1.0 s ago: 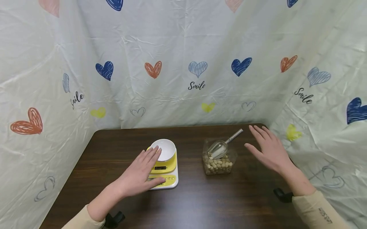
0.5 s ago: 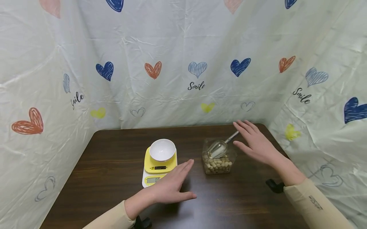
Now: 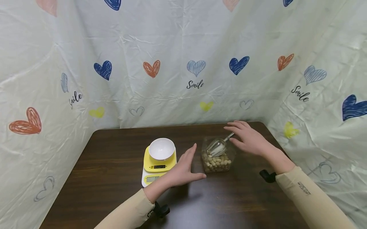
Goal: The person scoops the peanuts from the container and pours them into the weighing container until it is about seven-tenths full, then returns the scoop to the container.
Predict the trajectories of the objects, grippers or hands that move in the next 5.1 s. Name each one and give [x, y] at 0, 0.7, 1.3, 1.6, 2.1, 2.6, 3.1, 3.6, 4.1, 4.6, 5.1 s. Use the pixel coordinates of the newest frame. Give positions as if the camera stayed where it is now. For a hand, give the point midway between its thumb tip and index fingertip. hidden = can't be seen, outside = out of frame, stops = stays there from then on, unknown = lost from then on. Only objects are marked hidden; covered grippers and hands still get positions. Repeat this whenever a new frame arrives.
left hand: [206, 160] [213, 148] stops
right hand: [232, 134] [231, 136] [229, 137] [230, 138] [233, 136] [231, 138] [230, 144] [230, 145] [230, 145] [232, 143] [231, 141]

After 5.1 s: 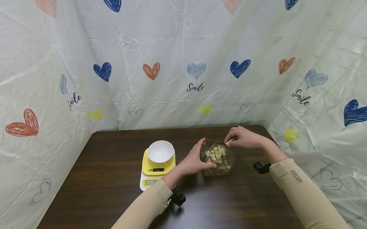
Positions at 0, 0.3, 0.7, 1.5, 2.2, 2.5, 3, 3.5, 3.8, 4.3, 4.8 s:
metal scoop: [221, 149] [221, 148] [222, 149] [222, 148] [225, 145] [227, 144] [231, 144] [230, 143] [230, 142] [227, 139] [223, 139]
scoopful of peanuts: [216, 153] [216, 152] [216, 153] [217, 152] [219, 150] [221, 148] [225, 147] [225, 146] [224, 145] [220, 141] [217, 140]
left hand: [215, 151] [215, 151] [215, 151] [215, 151] [215, 151] [216, 151] [216, 151] [216, 151] [215, 151] [213, 151] [201, 148]
right hand: [231, 145] [233, 144] [234, 144] [235, 143] [239, 141] [242, 139] [245, 139] [246, 139] [245, 138] [243, 136] [240, 136]

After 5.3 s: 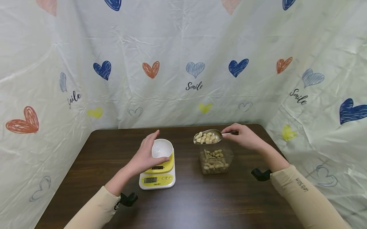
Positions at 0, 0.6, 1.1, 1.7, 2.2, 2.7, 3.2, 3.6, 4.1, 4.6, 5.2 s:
metal scoop: [212, 136] [196, 137] [185, 138] [180, 139] [177, 140] [178, 139] [179, 139] [186, 135] [202, 132] [217, 132] [223, 140]
scoopful of peanuts: [206, 138] [190, 139] [179, 140] [175, 141] [172, 143] [160, 153] stops
left hand: [168, 145] [156, 150] [158, 151] [159, 152] [160, 152] [160, 152] [159, 152] [156, 149] [167, 145] [186, 149] [205, 151]
right hand: [228, 135] [212, 136] [200, 136] [194, 137] [191, 136] [191, 135] [192, 135] [200, 133] [217, 130] [233, 130] [239, 137]

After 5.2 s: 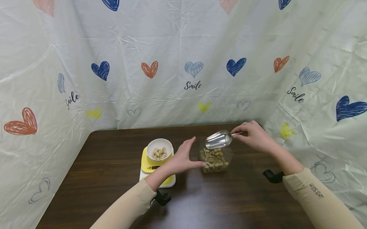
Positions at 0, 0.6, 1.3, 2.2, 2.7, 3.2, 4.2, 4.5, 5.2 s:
metal scoop: [222, 139] [222, 144] [221, 145] [218, 148] [217, 150] [218, 150] [219, 146] stops
left hand: [205, 150] [210, 147] stops
right hand: [238, 135] [235, 140] [231, 141] [226, 142] [226, 145] [227, 145] [229, 141] stops

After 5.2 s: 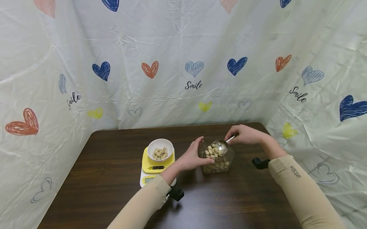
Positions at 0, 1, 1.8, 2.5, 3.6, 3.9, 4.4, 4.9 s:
metal scoop: [221, 146] [221, 146] [223, 143] [226, 141] [225, 139] [222, 138] [207, 137] [190, 136]
scoopful of peanuts: [213, 151] [214, 150] [215, 148] [218, 145] [216, 142] [212, 141] [198, 139] [182, 138]
left hand: [214, 148] [214, 148] [214, 148] [213, 148] [194, 148] [173, 148] [157, 151] [158, 151]
right hand: [232, 142] [233, 141] [236, 138] [240, 136] [240, 135] [237, 135] [223, 134] [206, 133]

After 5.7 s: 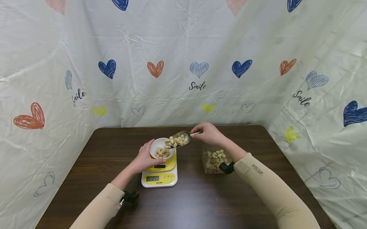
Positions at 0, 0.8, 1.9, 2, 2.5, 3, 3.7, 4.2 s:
metal scoop: [182, 138] [181, 135] [199, 133] [201, 133] [218, 132] [225, 139] [224, 144] [223, 144]
scoopful of peanuts: [175, 141] [164, 149] stops
left hand: [164, 150] [164, 150] [161, 146] [161, 145] [176, 145] [200, 147] unknown
right hand: [196, 135] [195, 132] [214, 130] [216, 130] [234, 130] [240, 135] [237, 141] [236, 141]

